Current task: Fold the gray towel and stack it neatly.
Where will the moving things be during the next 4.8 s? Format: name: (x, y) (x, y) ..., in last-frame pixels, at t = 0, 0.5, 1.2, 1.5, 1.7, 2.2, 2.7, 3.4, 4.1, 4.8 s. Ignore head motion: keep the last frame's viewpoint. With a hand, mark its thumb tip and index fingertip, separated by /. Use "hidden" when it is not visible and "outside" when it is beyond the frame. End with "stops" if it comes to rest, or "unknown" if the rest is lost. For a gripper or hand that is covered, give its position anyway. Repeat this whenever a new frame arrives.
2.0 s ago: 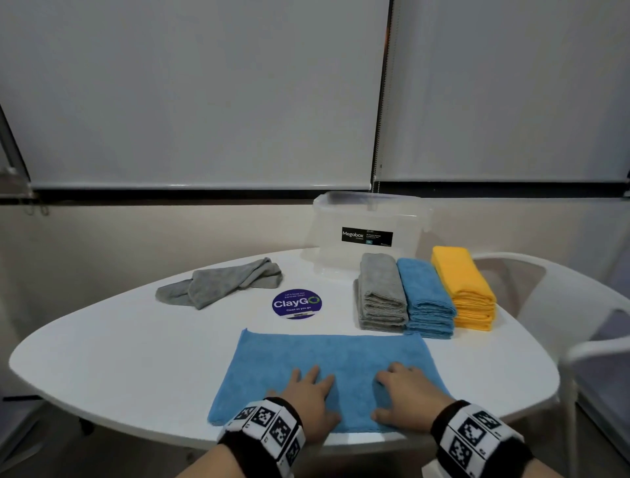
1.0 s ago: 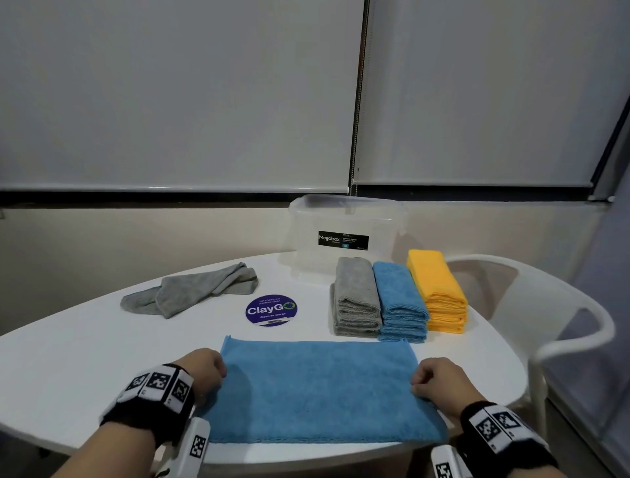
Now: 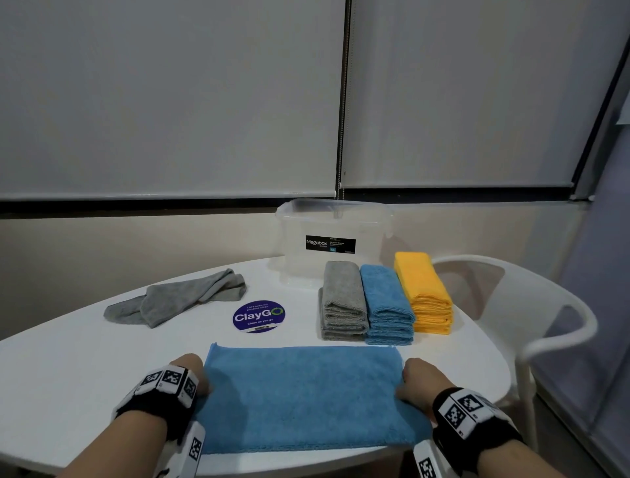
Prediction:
blue towel: (307, 396) (310, 394) (310, 396) (309, 391) (308, 392) (309, 391) (294, 383) (285, 387) (287, 394) (289, 367)
left hand: (212, 388)/(197, 385) (216, 383)/(202, 389) (268, 348)/(255, 342) (304, 367)/(292, 356) (302, 375)/(294, 363) (312, 388)/(299, 378) (268, 385)/(279, 364) (284, 405)/(261, 366) (246, 476)/(259, 387) (243, 347)/(241, 357)
right hand: (400, 389)/(407, 385) (398, 393)/(412, 389) (358, 366)/(364, 359) (318, 380)/(330, 368) (313, 383)/(323, 371) (326, 388)/(312, 393) (340, 404)/(325, 396) (335, 396)/(320, 363) (330, 461)/(316, 387) (327, 340)/(330, 349)

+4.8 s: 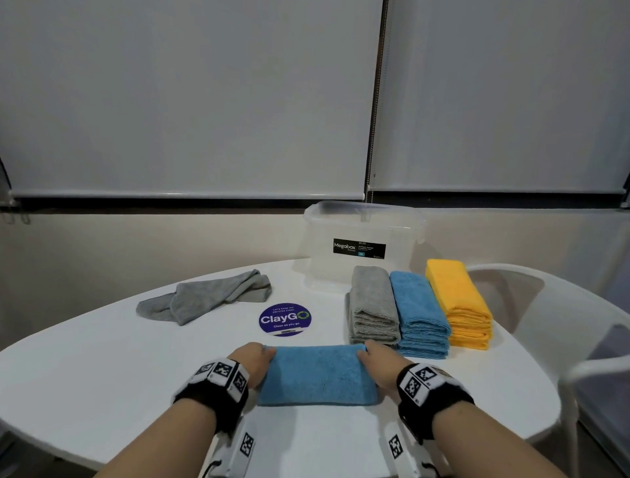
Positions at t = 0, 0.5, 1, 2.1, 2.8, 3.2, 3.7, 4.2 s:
blue towel: (317, 376) (319, 381) (324, 380) (338, 405) (406, 264) (418, 288) (419, 287) (415, 293)
left hand: (271, 351)/(268, 361) (276, 354)/(264, 359) (287, 335)/(279, 330) (319, 404)/(305, 385) (410, 261)/(397, 258) (417, 291)/(406, 285) (415, 290)/(406, 260) (421, 309)/(410, 289)
right hand: (357, 349)/(360, 359) (366, 366)/(369, 366) (364, 364)/(362, 360) (365, 377)/(379, 397) (414, 292)/(438, 256) (432, 292)/(430, 280) (435, 301)/(434, 297) (428, 308)/(434, 295)

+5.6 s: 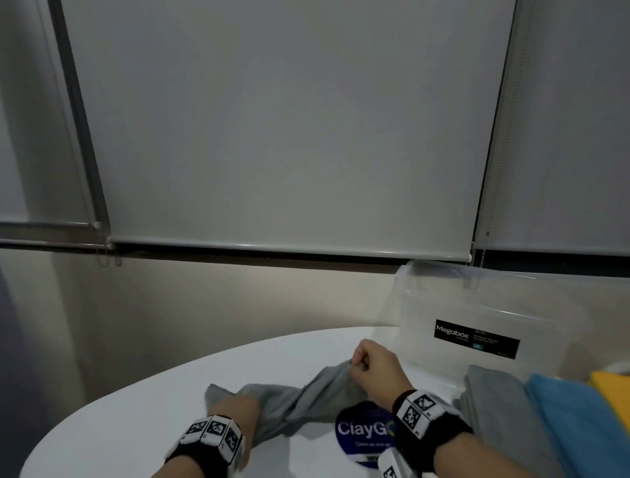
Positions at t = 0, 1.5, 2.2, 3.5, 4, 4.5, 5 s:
gray towel: (290, 404) (363, 419) (335, 334) outside outside outside outside
left hand: (245, 441)/(246, 417) (200, 300)/(214, 310) (185, 264)/(208, 261) outside (200, 437)/(192, 466) (334, 400)/(348, 385) outside
right hand: (360, 369)/(356, 367) (533, 336)/(547, 343) (516, 271)/(524, 282) (416, 474)/outside (501, 458)/(514, 464) outside outside

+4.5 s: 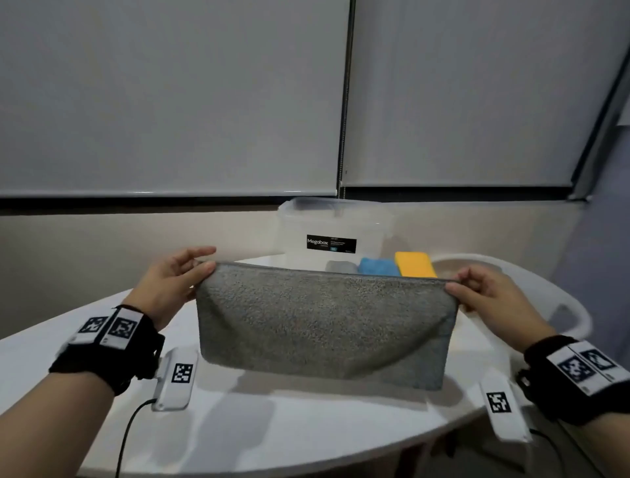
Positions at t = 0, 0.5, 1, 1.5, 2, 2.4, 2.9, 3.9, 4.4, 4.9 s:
gray towel: (325, 323) (367, 354) (355, 383) (343, 385) stops
left hand: (211, 264)/(218, 253) (258, 302)/(239, 298) (276, 329)/(272, 333) (270, 324)/(259, 319) (346, 420)/(344, 345) (308, 428)/(283, 342) (314, 428)/(276, 340) (308, 426)/(274, 340) (273, 389)/(261, 375) (259, 365)/(247, 364)
right hand: (447, 285)/(456, 289) (499, 318)/(500, 321) (443, 342)/(442, 343) (424, 349)/(420, 344) (345, 403)/(355, 352) (392, 408)/(411, 352) unknown

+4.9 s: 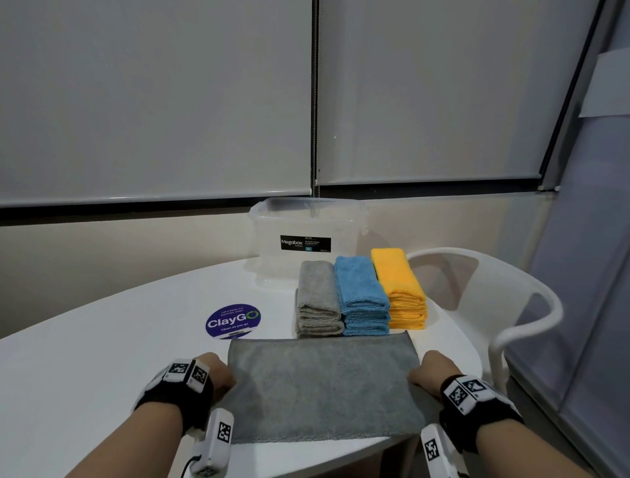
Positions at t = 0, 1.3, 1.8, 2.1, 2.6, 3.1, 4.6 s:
gray towel: (323, 387) (327, 384) (326, 387) (329, 392) (332, 406) (327, 398) (320, 395)
left hand: (230, 374)/(218, 374) (324, 370)/(313, 363) (321, 378)/(318, 374) (327, 386)/(322, 383) (320, 421)/(327, 392) (301, 386)/(289, 370) (295, 418)/(280, 371)
right hand: (411, 376)/(418, 374) (329, 381)/(329, 367) (326, 384)/(327, 368) (345, 390)/(334, 369) (352, 375)/(345, 376) (363, 395)/(373, 392) (332, 427)/(344, 380)

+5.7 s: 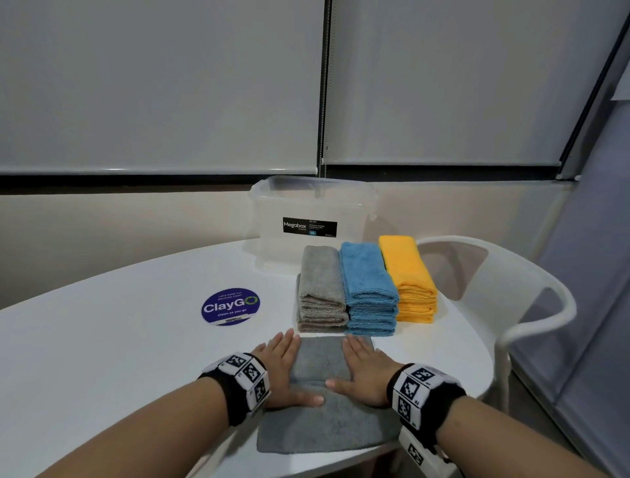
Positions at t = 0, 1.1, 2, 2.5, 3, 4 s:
gray towel: (323, 390) (324, 391) (324, 358) (322, 359) (325, 364) (333, 368)
left hand: (326, 402)/(300, 333) (281, 432)/(292, 381) (280, 343)/(281, 355) (275, 343)/(269, 339) (274, 351)/(274, 342) (323, 361)/(312, 332)
right hand: (327, 381)/(343, 338) (366, 465)/(350, 381) (360, 333)/(368, 336) (369, 350)/(374, 347) (366, 352)/(372, 350) (339, 370)/(356, 339)

